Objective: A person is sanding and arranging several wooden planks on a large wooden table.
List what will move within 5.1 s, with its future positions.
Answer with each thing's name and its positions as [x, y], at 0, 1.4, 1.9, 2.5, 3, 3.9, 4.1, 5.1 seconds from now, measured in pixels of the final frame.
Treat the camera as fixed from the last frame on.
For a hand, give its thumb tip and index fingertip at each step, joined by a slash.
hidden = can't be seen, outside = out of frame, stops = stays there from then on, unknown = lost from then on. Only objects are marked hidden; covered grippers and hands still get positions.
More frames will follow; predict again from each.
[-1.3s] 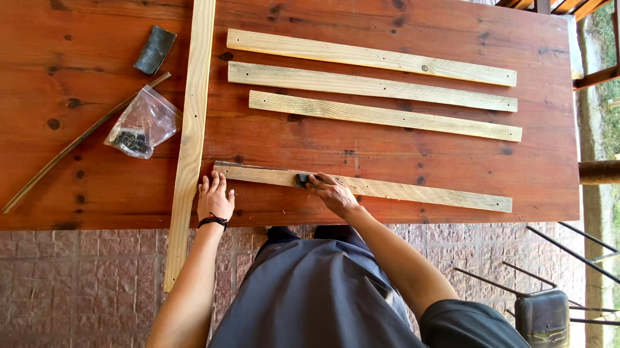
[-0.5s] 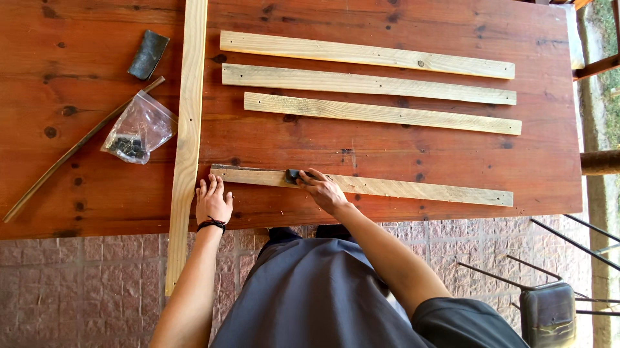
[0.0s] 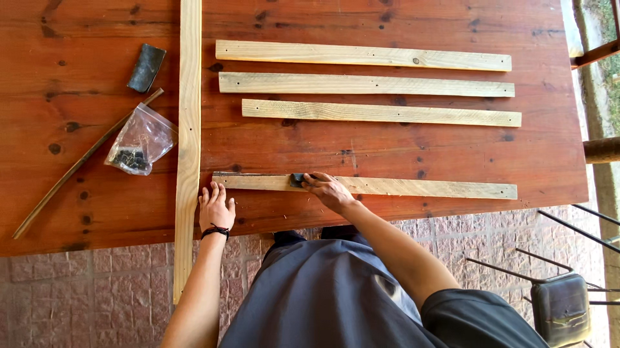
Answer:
small dark sanding block: [298, 180] [316, 180] [322, 179] [326, 179] [331, 182] [344, 180] [334, 177] [350, 172]
right hand: [313, 189]/[305, 188] [331, 191]/[322, 189] [337, 191]/[328, 188] [340, 190]/[331, 187] [345, 194]/[338, 191] [355, 193]/[348, 189] [346, 190]/[337, 187] [362, 194]/[355, 179]

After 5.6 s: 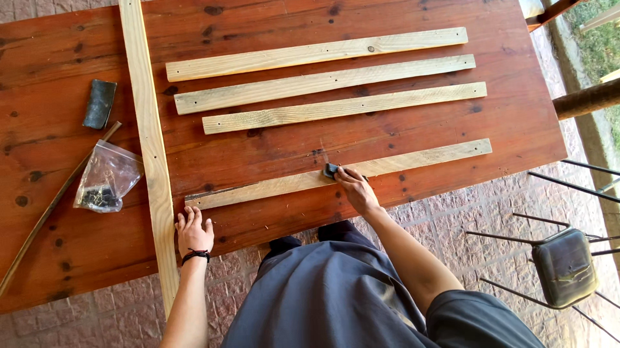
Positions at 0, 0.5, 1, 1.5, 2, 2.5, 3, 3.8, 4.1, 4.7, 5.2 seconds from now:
right hand: [340, 183]/[333, 175] [340, 180]/[331, 174] [348, 176]/[340, 172] [347, 182]/[340, 181] [345, 176]/[340, 172] [348, 178]/[339, 169] [352, 176]/[341, 170] [357, 176]/[347, 170] [351, 178]/[342, 170] [351, 179]/[340, 172] [344, 181]/[334, 173]

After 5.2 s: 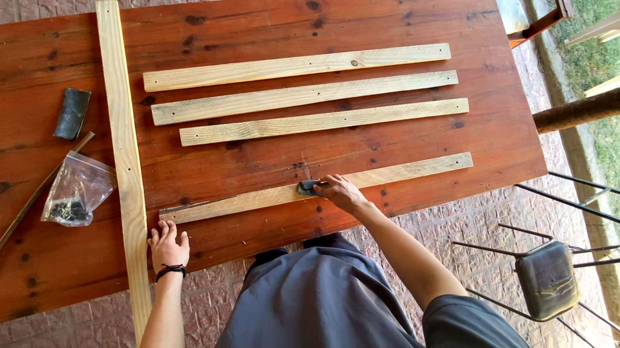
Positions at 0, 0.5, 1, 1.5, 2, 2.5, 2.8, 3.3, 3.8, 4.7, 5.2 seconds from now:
small dark sanding block: [308, 188] [308, 185] [309, 184] [315, 182] [341, 177] [341, 179] [333, 175] [343, 175] [350, 179] [352, 187] [348, 185]
right hand: [324, 196]/[314, 188] [321, 199]/[310, 189] [322, 197]/[311, 188] [325, 200]/[318, 187] [348, 194]/[345, 181] [346, 196]/[343, 183] [335, 193]/[335, 178] [343, 192]/[343, 177] [352, 196]/[351, 181] [355, 205]/[353, 190] [353, 202]/[348, 189]

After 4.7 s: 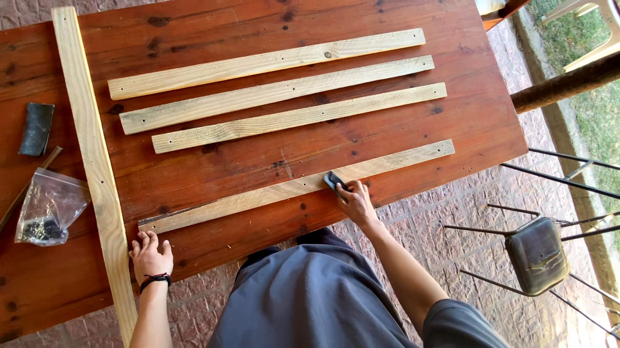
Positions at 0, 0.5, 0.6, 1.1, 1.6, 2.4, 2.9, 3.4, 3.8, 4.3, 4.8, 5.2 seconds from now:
small dark sanding block: [334, 182] [330, 180] [340, 180] [338, 176] [341, 168] [356, 171] [343, 175] [349, 164] [367, 162] [376, 162] [364, 167] [370, 153]
left hand: [167, 242]/[152, 230] [169, 239]/[151, 231] [172, 237]/[150, 231] [291, 204]/[285, 186] [291, 208]/[286, 190] stops
right hand: [339, 200]/[335, 185] [336, 197]/[330, 184] [344, 197]/[341, 184] [341, 193]/[337, 181] [343, 186]/[339, 173] [360, 188]/[355, 176] [347, 191]/[342, 178] [350, 180]/[348, 168] [366, 176]/[366, 164] [378, 177]/[375, 166] [365, 184]/[363, 172] [370, 169]/[369, 157]

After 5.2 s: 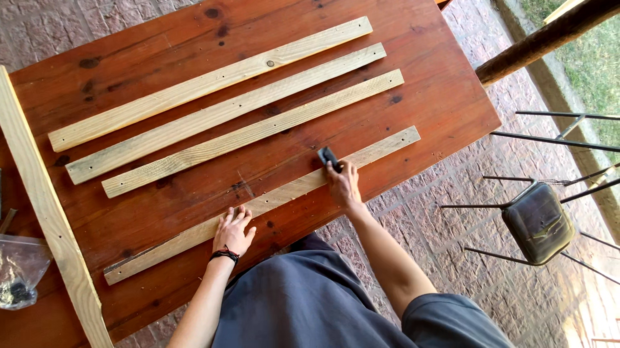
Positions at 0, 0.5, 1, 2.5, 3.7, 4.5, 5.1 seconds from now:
small dark sanding block: [327, 159] [351, 153] [345, 165] [342, 160] [344, 162] [356, 147] [350, 149]
right hand: [330, 175]/[327, 162] [350, 168]/[350, 156] [347, 180]/[345, 168] [344, 177]/[341, 167] [347, 179]/[344, 168] [357, 161]/[355, 152] [356, 165]/[351, 156]

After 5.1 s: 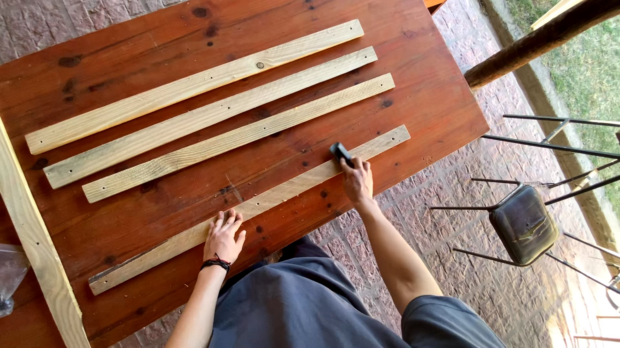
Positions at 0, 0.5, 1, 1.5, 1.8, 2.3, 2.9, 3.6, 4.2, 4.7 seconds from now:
small dark sanding block: [341, 154] [343, 150] [353, 146] [355, 145] [356, 154] [353, 156] [370, 161] [332, 179] [339, 171] [319, 176]
wooden plank with dark-stained edge: [257, 205] [257, 205] [257, 205] [257, 205] [257, 205] [257, 205] [256, 206] [207, 239] [211, 236] [212, 236]
left hand: [244, 232]/[241, 216] [243, 233]/[240, 216] [243, 232]/[240, 215] [243, 232]/[241, 215] [244, 231]/[242, 216] [243, 232]/[241, 215] [230, 233]/[227, 210] [184, 265]/[177, 242] [214, 248]/[210, 228] [213, 247]/[212, 229]
right hand: [347, 170]/[341, 160] [346, 167]/[344, 155] [354, 160]/[352, 150] [357, 160]/[353, 150] [359, 168]/[354, 161] [361, 171]/[352, 163] [367, 174]/[376, 153] [330, 190]/[334, 174] [336, 189]/[338, 175] [322, 195]/[319, 178]

